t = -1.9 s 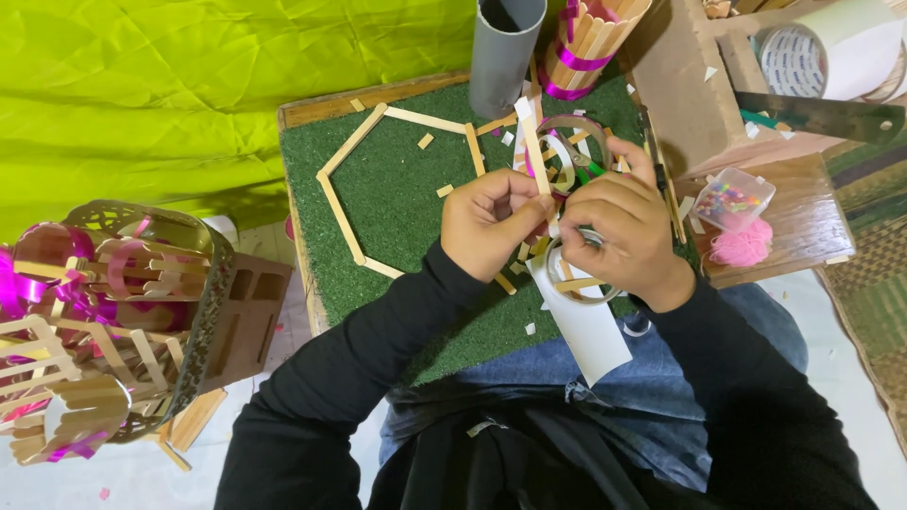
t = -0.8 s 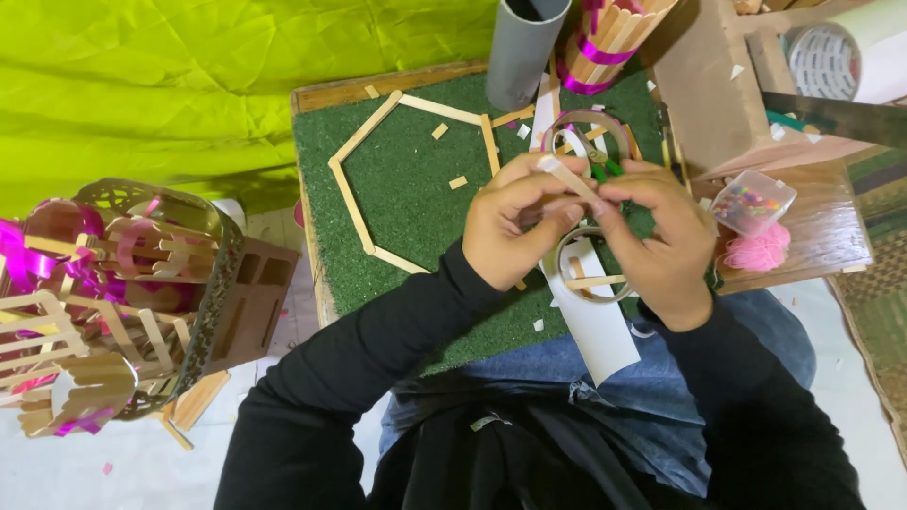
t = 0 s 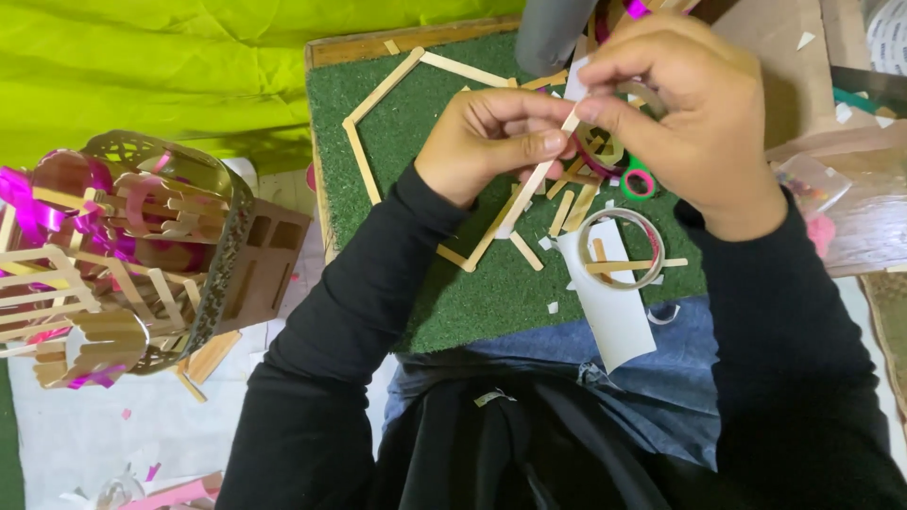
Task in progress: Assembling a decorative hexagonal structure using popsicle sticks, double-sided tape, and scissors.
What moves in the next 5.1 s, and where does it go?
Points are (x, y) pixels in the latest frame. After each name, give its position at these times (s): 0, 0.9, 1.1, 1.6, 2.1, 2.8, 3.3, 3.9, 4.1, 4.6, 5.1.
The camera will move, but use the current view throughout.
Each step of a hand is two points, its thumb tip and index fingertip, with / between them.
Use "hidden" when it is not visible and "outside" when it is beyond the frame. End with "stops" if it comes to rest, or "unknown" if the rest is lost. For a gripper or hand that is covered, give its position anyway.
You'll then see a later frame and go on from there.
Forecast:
wooden popsicle stick: (541, 170) (542, 138) (542, 137) (535, 148) (539, 141) (546, 143) (544, 143) (541, 147) (536, 148) (517, 128) (545, 142)
left hand: (557, 147)/(572, 115) (567, 127)/(563, 91) (564, 127)/(559, 93) (554, 120)/(551, 92) (555, 119)/(553, 91) (562, 126)/(564, 102) (559, 126)/(557, 95) (555, 122)/(560, 98) (548, 118)/(556, 97) (524, 92)/(517, 89) (545, 116)/(546, 116)
right hand: (580, 103)/(593, 73) (573, 84)/(634, 76) (569, 81)/(628, 65) (557, 82)/(595, 67) (569, 69)/(575, 79) (572, 90)/(578, 102) (570, 73)/(574, 77) (580, 75)/(586, 94) (590, 77)/(593, 97) (585, 66)/(573, 36) (573, 102)/(566, 95)

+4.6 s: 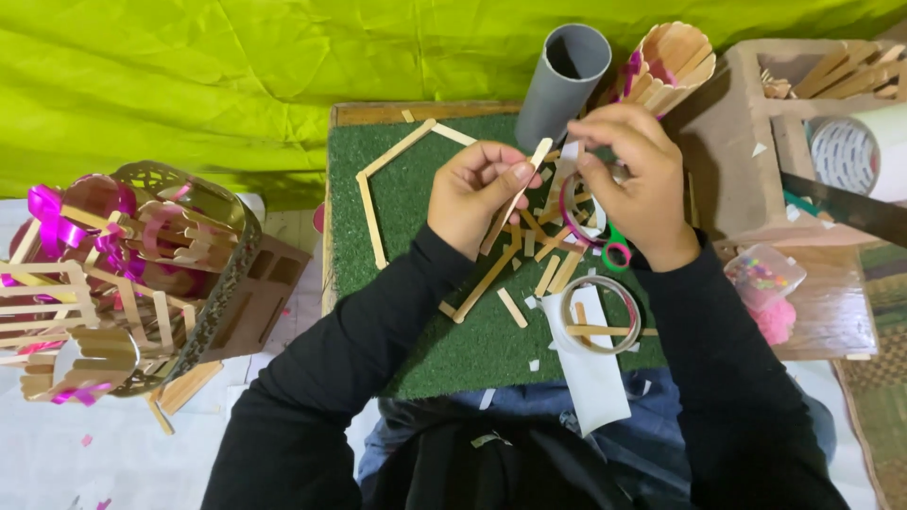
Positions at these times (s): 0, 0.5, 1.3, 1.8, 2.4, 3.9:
wooden popsicle stick: (516, 195) (539, 210) (527, 154) (530, 159) (522, 165) (522, 167)
left hand: (524, 166)/(519, 162) (541, 189)/(542, 188) (525, 173)/(501, 159) (531, 189)/(524, 153) (523, 194)/(520, 172) (518, 194)/(516, 173)
right hand: (578, 152)/(568, 127) (566, 180)/(560, 173) (530, 205)/(531, 206) (530, 208)/(540, 204) (529, 217)/(547, 228) (527, 224)/(528, 235)

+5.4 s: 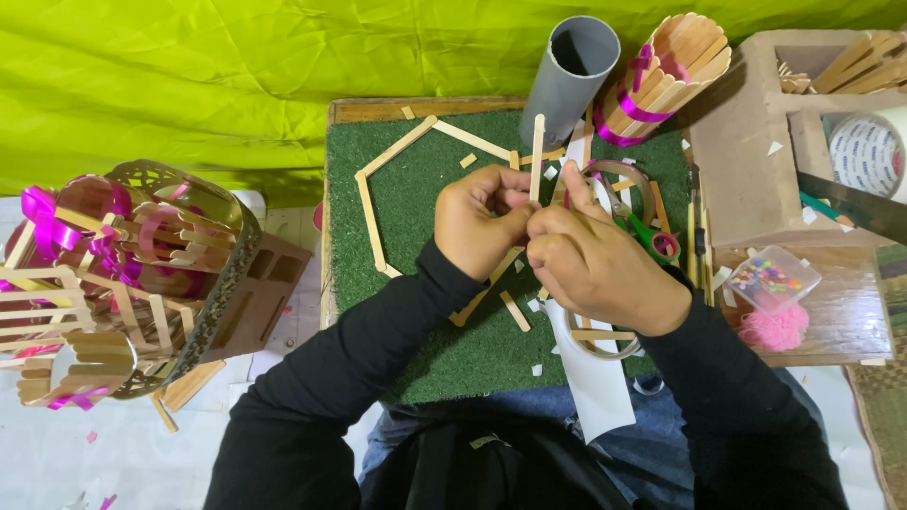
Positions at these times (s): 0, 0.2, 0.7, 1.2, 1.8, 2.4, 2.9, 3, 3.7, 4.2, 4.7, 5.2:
wooden popsicle stick: (536, 180) (537, 184) (532, 181) (538, 183) (538, 183) (532, 165) (522, 162) (522, 161) (542, 205) (557, 241) stops
left hand: (527, 208)/(531, 186) (529, 211)/(531, 191) (526, 204)/(527, 185) (533, 212)/(534, 192) (536, 207)/(533, 185) (539, 198)/(531, 176) (533, 189)/(522, 170) (534, 189)/(523, 170) (558, 208)/(551, 195) (569, 228)/(570, 204) (571, 231)/(576, 191) (579, 234)/(583, 188)
right hand: (533, 240)/(539, 252) (533, 239)/(546, 255) (532, 244)/(539, 251) (541, 236)/(549, 241) (535, 228)/(544, 234) (548, 230)/(553, 201) (548, 231)/(555, 198) (547, 231)/(555, 200) (582, 192)/(580, 182) (580, 209)/(580, 177) (588, 194)/(641, 187) (590, 201)/(653, 197)

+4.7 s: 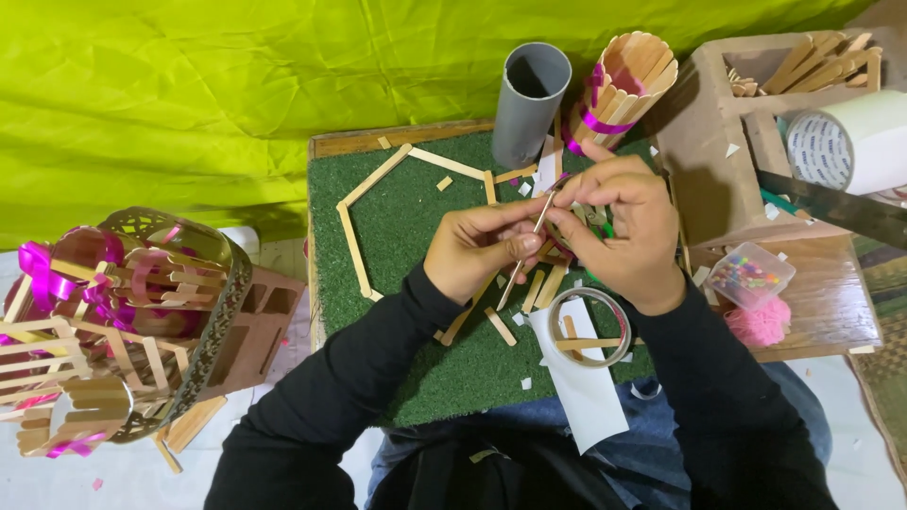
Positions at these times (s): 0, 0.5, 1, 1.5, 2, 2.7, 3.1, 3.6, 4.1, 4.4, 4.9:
wooden popsicle stick: (526, 251) (529, 250) (532, 254) (532, 257) (533, 259) (516, 235) (508, 229) (507, 253) (493, 263) (496, 290) (565, 283)
left hand: (539, 242)/(542, 203) (545, 245)/(545, 201) (547, 250)/(548, 209) (545, 250)/(548, 210) (545, 252)/(548, 210) (520, 219)/(520, 189) (509, 214)/(520, 201) (516, 229)/(528, 222) (495, 259)/(496, 238) (498, 283)/(485, 265) (482, 314)/(472, 285)
right hand: (548, 207)/(594, 198) (552, 213)/(607, 206) (555, 213)/(594, 208) (567, 198)/(575, 203) (571, 193)/(576, 215) (647, 170)/(660, 218) (587, 202)/(587, 173) (540, 189)/(530, 198) (533, 235)/(542, 230) (511, 280)/(514, 280) (573, 268)/(578, 265)

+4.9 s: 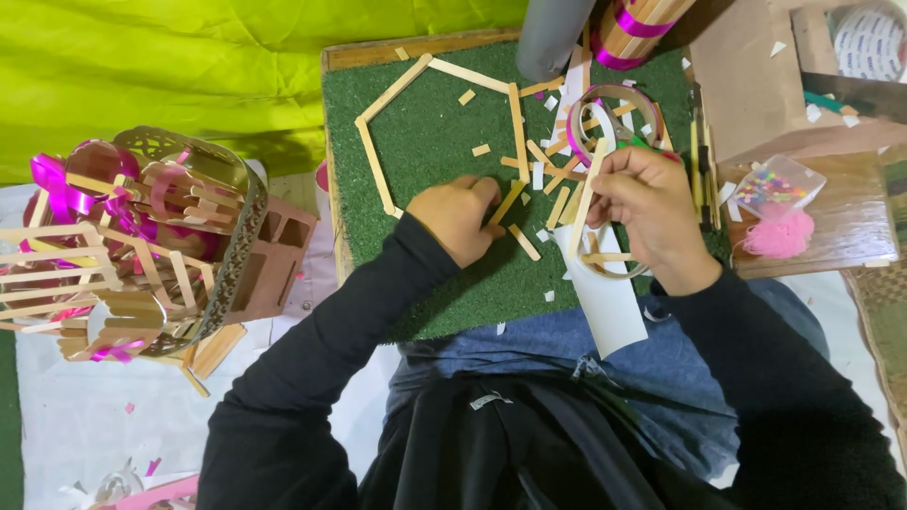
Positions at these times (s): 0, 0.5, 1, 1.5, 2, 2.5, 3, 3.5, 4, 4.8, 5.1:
wooden popsicle stick: (587, 195) (568, 198) (534, 179) stops
hexagonal popsicle stick frame: (442, 157) (453, 141) stops
left hand: (498, 230)/(489, 201) (518, 204)/(513, 178) (513, 189)/(522, 176) (516, 179)/(525, 172) (521, 180)/(524, 175) (528, 200)/(524, 181) (531, 209)/(526, 184) stops
right hand: (597, 179)/(601, 176) (576, 191)/(587, 170) (547, 166)/(581, 158) (542, 169)/(577, 163) (544, 168)/(582, 160) (541, 172)/(571, 169) (542, 172)/(569, 168) (542, 169)/(576, 162) (550, 166)/(583, 150) (543, 172)/(574, 161) (541, 173)/(574, 161)

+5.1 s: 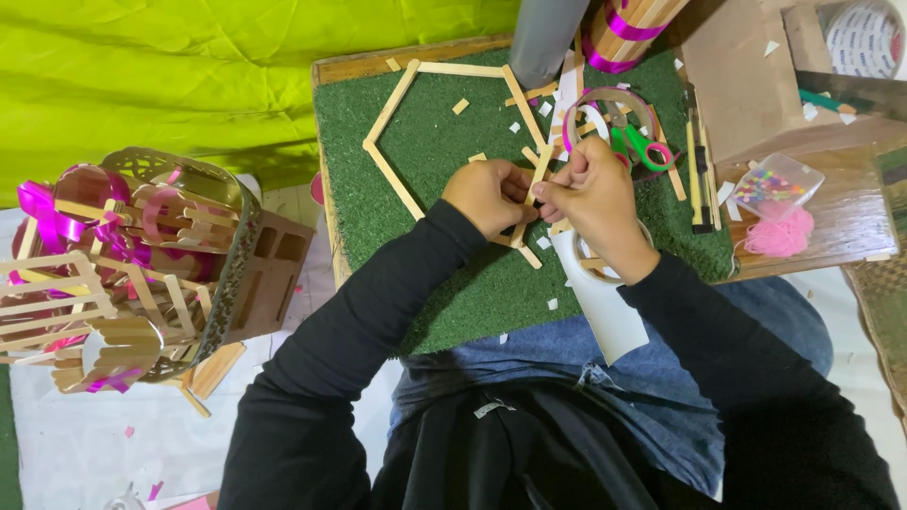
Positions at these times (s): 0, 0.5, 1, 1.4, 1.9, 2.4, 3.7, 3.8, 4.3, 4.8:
green-handled scissors: (632, 140) (632, 140) (632, 140) (632, 140) (632, 140) (644, 146) (710, 151) (710, 163) (843, 162) (851, 135)
white double-sided tape roll: (611, 248) (611, 248) (611, 248) (611, 248) (611, 248) (611, 248) (614, 252) (613, 251) (638, 218) (630, 187)
magenta ribbon roll: (608, 126) (608, 126) (608, 126) (608, 126) (608, 126) (608, 126) (658, 128) (664, 137) (690, 140) (690, 140)
left hand: (533, 218)/(524, 193) (535, 218)/(524, 191) (532, 217)/(524, 192) (524, 209)/(513, 190) (518, 200)/(515, 187) (539, 214)/(512, 180) (592, 285)/(600, 278) (587, 285)/(602, 275) (625, 242)/(627, 232) (578, 177)/(593, 180)
right hand: (539, 183)/(572, 171) (541, 185)/(574, 171) (541, 187)/(572, 173) (579, 161)/(604, 149) (673, 209)/(686, 190) (607, 189)/(636, 136) (703, 197)/(716, 134) (722, 207)/(727, 144) (869, 200)/(871, 153) (727, 209)/(772, 126)

